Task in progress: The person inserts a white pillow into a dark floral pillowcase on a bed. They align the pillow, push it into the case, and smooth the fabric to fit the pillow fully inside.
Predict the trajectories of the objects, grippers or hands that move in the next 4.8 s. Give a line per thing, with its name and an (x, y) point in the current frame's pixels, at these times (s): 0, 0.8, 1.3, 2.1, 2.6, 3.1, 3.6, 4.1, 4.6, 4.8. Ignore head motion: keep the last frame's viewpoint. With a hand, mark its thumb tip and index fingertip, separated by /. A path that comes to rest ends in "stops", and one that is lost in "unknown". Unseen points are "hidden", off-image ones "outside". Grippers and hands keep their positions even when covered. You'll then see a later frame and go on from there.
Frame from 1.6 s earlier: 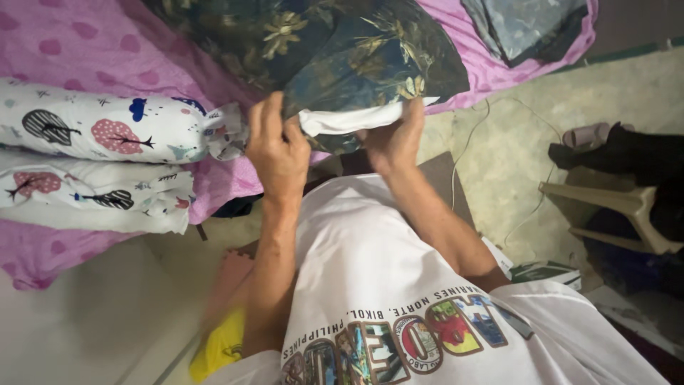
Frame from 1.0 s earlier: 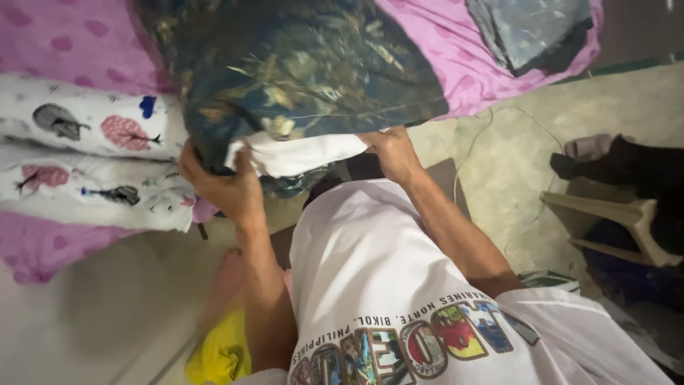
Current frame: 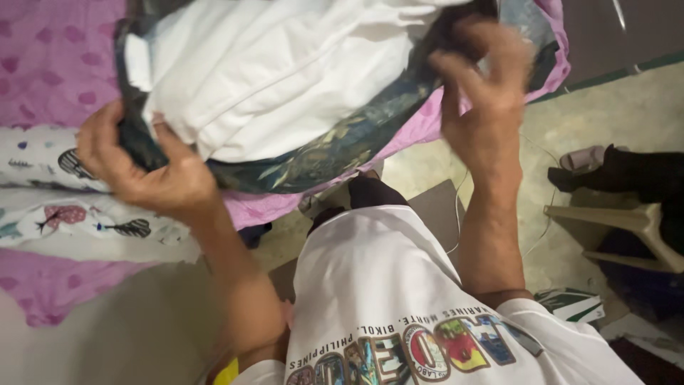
dark floral pillowcase: (315, 150) (321, 161) (293, 158) (265, 212) (253, 195) (242, 173) (194, 172) (229, 181) (242, 51) (282, 98)
white pillow: (289, 75) (253, 122) (156, 14) (190, 136) (311, 173) (188, 146) (97, 118) (149, 144) (321, 89) (374, 123)
left hand: (143, 112)/(114, 102) (239, 215)/(194, 168) (106, 218)/(95, 206) (192, 237)/(189, 246) (199, 195)/(175, 172) (146, 222)/(107, 208) outside (78, 261)/(76, 236) (197, 269)/(160, 259) (179, 325)/(131, 316)
right hand: (443, 85)/(424, 57) outside outside (373, 155)/(371, 99) (433, 145)/(414, 123) (380, 112)/(337, 115) (443, 108)/(434, 47) (348, 194)/(344, 124) (206, 209)/(159, 128) (239, 220)/(274, 203)

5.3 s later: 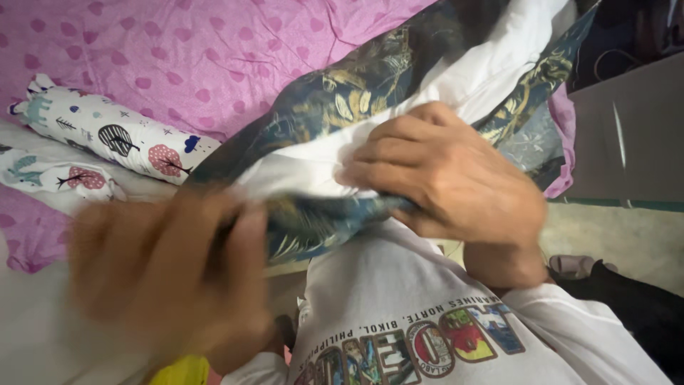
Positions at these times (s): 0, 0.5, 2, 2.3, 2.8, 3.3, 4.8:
dark floral pillowcase: (369, 112) (367, 120) (274, 114) (309, 153) (284, 120) (293, 130) (360, 145)
white pillow: (369, 139) (377, 146) (246, 151) (271, 202) (241, 166) (170, 169) (308, 91)
left hand: (247, 216)/(233, 222) (271, 169)/(261, 173) (429, 163)/(391, 85) (459, 208)/(420, 226) (374, 204)/(352, 194) (311, 170)/(289, 138) (264, 148)/(241, 134)
right hand: (386, 210)/(341, 170) (421, 188)/(425, 117) (491, 181)/(485, 147) (510, 199)/(496, 132) (423, 108)/(432, 101) (433, 123)/(443, 90) (588, 14)/outside

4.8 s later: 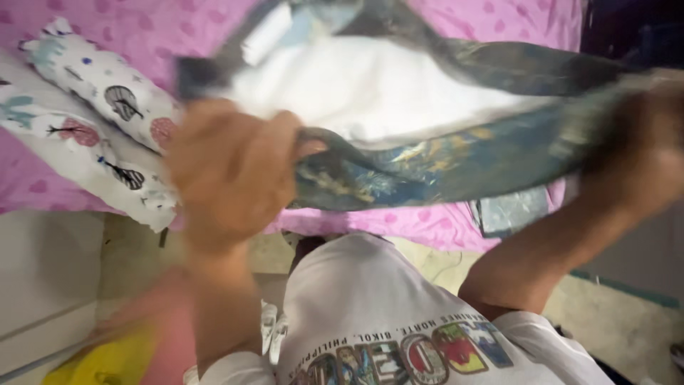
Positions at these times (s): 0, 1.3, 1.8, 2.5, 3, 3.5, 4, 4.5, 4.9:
dark floral pillowcase: (406, 155) (445, 112) (454, 143) (407, 118) (366, 146) (389, 152) (397, 170) (377, 192) (282, 112)
white pillow: (369, 94) (430, 125) (444, 133) (452, 115) (440, 107) (500, 134) (542, 159) (525, 190) (420, 118)
left hand: (321, 137)/(300, 120) (297, 189)/(288, 180) (269, 194)/(292, 170) (250, 174)/(246, 144) (94, 156)/(102, 125) (424, 143)/(398, 80) (363, 133)/(383, 116) (397, 106)/(407, 83) (370, 64)/(376, 49)
right hand: (633, 83)/(680, 72) (391, 273)/(368, 186) (330, 240)/(349, 203) (397, 241)/(403, 173) (556, 145)/(584, 147) (526, 240)/(568, 177) (551, 198)/(566, 145) (511, 176)/(518, 119) (496, 163)/(500, 111)

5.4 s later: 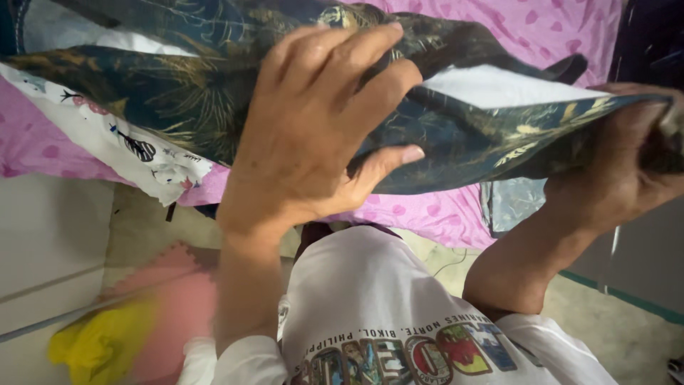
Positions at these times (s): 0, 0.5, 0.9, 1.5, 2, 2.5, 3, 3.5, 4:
dark floral pillowcase: (342, 102) (357, 100) (300, 87) (402, 108) (400, 96) (356, 98) (321, 78) (360, 103) (348, 90)
white pillow: (481, 88) (491, 74) (522, 66) (535, 62) (541, 60) (527, 6) outside (492, 1) hidden
left hand: (412, 159)/(403, 82) (440, 136)/(450, 79) (441, 110)/(469, 79) unknown
right hand: (632, 123)/(623, 107) (674, 102)/(631, 100) outside/(667, 90) (542, 78)/(608, 55) (524, 107)/(515, 115) (587, 116)/(632, 108) (424, 89)/(535, 5) (337, 82)/(380, 64) (320, 60)/(344, 0)

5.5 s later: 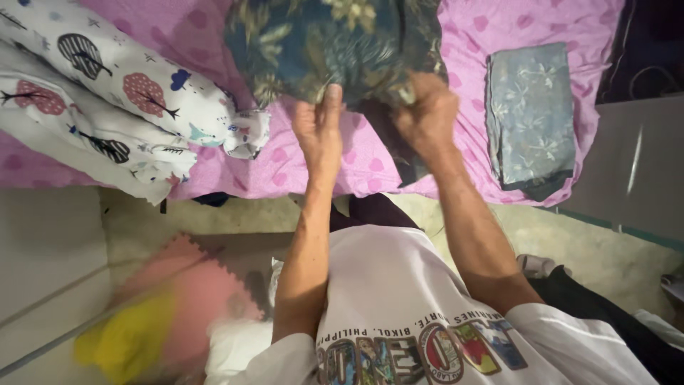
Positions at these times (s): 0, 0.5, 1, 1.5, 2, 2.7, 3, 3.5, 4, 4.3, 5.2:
dark floral pillowcase: (342, 53) (401, 93) (427, 103) (435, 117) (403, 144) (376, 123) (366, 119) (370, 123) (361, 118) (347, 123) (340, 116)
left hand: (335, 83)/(332, 80) (412, 122)/(365, 91) (361, 55)/(323, 31) (397, 27)/(382, 34) outside (275, 26)/(288, 6) (284, 46)/(286, 27) (283, 56)/(294, 51) (279, 84)/(274, 70) (287, 121)/(278, 103) (245, 93)/(248, 94)
right hand: (399, 98)/(397, 82) (472, 125)/(477, 103) (495, 57)/(485, 74) (510, 65)/(517, 56) (427, 58)/(427, 9) outside (376, 5)/outside (372, 23)/(370, 1) (359, 60)/(341, 60) (348, 80)/(341, 68) (363, 91)/(355, 78)

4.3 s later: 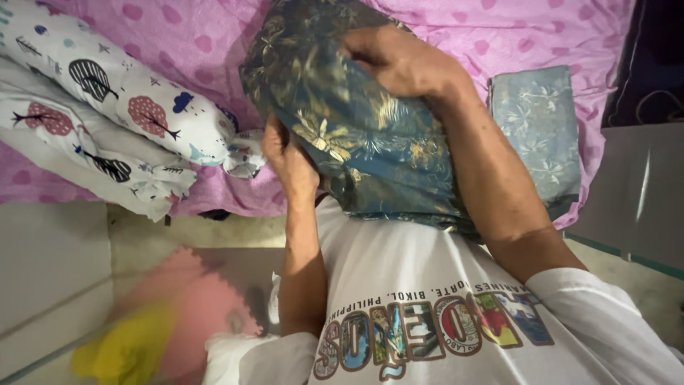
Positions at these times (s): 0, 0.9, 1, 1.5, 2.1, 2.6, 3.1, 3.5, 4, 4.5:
dark floral pillowcase: (358, 118) (350, 120) (353, 119) (339, 103) (398, 22) (438, 39) (419, 66) (395, 78) (343, 84) (358, 57)
left hand: (302, 117)/(295, 100) (261, 103)/(263, 104) (263, 109)/(253, 106) (336, 162)/(275, 132) (377, 34)/(356, 15) (378, 59)/(373, 31) (401, 135)/(371, 149) (392, 171)/(368, 172) (372, 178)/(337, 147) (397, 178)/(397, 176)
right hand: (359, 76)/(353, 67) (373, 88)/(364, 80) (401, 107)/(390, 91) (475, 133)/(436, 103) (446, 43)/(433, 19) (452, 77)/(443, 55) (481, 99)/(472, 92) (492, 81)/(482, 82) (443, 92)/(434, 87) (477, 13)/outside

